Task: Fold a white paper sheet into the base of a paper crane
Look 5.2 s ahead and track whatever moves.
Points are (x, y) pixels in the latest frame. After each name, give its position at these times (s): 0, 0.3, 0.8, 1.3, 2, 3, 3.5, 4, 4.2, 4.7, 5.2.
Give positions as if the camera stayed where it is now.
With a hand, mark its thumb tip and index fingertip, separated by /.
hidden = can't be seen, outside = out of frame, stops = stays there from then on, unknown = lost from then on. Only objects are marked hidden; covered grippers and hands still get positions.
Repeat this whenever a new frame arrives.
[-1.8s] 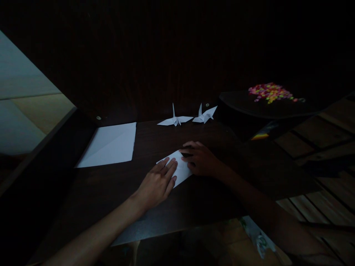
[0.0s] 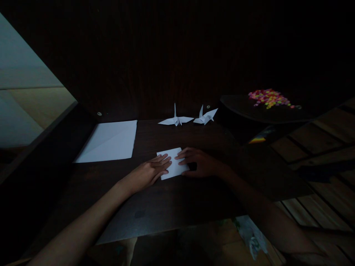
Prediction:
folded white paper square: (172, 163) (173, 163) (174, 164) (176, 163) (176, 163) (169, 157) stops
left hand: (167, 173)/(175, 164) (167, 173)/(175, 164) (169, 177)/(175, 159) (177, 182)/(184, 164) (177, 176)/(183, 166) (172, 171)/(174, 157) (172, 171)/(172, 153) (172, 171)/(171, 155) (172, 171)/(171, 156) (172, 173)/(174, 161) (173, 174)/(175, 163)
right hand: (184, 176)/(178, 167) (180, 168)/(178, 166) (179, 159)/(183, 159) (180, 155)/(183, 156) (180, 154)/(181, 155) (173, 166)/(170, 155) (173, 167)/(171, 154) (172, 167)/(169, 154) stops

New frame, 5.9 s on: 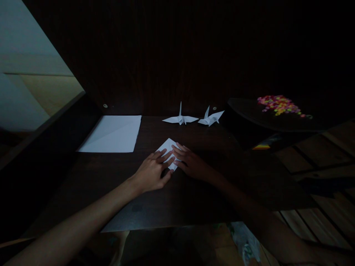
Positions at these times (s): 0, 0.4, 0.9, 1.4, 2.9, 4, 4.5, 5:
folded white paper square: (170, 155) (170, 155) (171, 155) (170, 155) (175, 160) stops
left hand: (171, 172)/(175, 158) (171, 177)/(175, 158) (171, 178)/(175, 157) (171, 178)/(175, 157) (178, 175)/(177, 166) (177, 173)/(177, 163) stops
right hand: (174, 164)/(168, 154) (174, 164)/(169, 153) (173, 167)/(169, 154) (174, 165)/(169, 153) (182, 152)/(182, 154) stops

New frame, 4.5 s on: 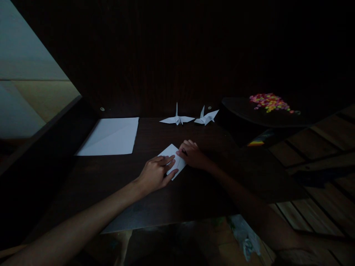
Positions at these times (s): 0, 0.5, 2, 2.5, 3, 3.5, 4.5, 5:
right hand: (178, 152)/(180, 154) (177, 151)/(179, 153) (176, 152)/(180, 153) (180, 155)/(181, 154) (178, 161)/(180, 165) (170, 179)/(179, 164) (182, 162)/(182, 160) (182, 159)/(182, 153)

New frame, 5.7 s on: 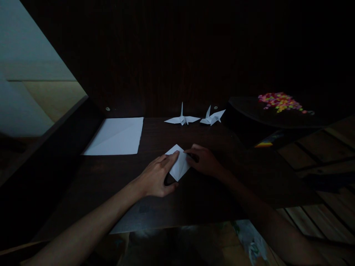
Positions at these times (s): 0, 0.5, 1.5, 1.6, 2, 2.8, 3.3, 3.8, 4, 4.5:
left hand: (176, 185)/(179, 152) (177, 171)/(181, 159) (173, 164)/(167, 143) (173, 161)/(169, 147) (171, 154)/(168, 155) (169, 157)/(168, 150) (165, 157)/(166, 149) (162, 163)/(169, 155) (163, 160)/(171, 153) (169, 163)/(171, 149)
right hand: (188, 159)/(183, 154) (191, 157)/(191, 163) (185, 163)/(182, 154) (185, 162)/(182, 154) (185, 162)/(183, 158) (184, 157)/(182, 154) (185, 156)/(182, 149) (185, 157)/(181, 152) (186, 159)/(180, 151) (183, 161)/(182, 148)

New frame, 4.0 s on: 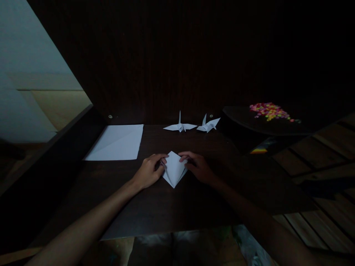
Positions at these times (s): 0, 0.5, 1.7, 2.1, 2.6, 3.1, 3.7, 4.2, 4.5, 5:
left hand: (162, 166)/(169, 159) (167, 168)/(169, 154) (172, 177)/(174, 165) (173, 179)/(175, 164) (175, 180)/(175, 163) (175, 182)/(175, 163) (173, 181)/(176, 163) (174, 181)/(175, 163) (173, 181)/(174, 163) (174, 183)/(177, 170)
right hand: (184, 164)/(178, 157) (181, 166)/(180, 153) (178, 177)/(173, 168) (177, 178)/(172, 167) (176, 184)/(173, 167) (179, 183)/(173, 167) (179, 184)/(172, 167) (178, 183)/(172, 167) (175, 183)/(172, 167) (176, 185)/(172, 168)

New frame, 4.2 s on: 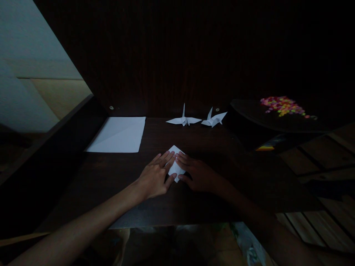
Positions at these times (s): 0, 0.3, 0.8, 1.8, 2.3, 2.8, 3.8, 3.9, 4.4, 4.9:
left hand: (175, 175)/(177, 157) (175, 175)/(176, 157) (176, 177)/(179, 164) (175, 176)/(179, 162) (174, 172)/(178, 159) (175, 170)/(176, 155) (170, 162)/(170, 144) (169, 162)/(170, 143) (169, 162)/(170, 142) (169, 161)/(173, 155)
right hand: (180, 177)/(174, 161) (177, 177)/(174, 161) (177, 180)/(173, 162) (180, 173)/(173, 161) (178, 171)/(172, 159) (179, 171)/(173, 162) (179, 165)/(176, 149) (178, 166)/(176, 148) (178, 166)/(176, 145) (181, 162)/(175, 149)

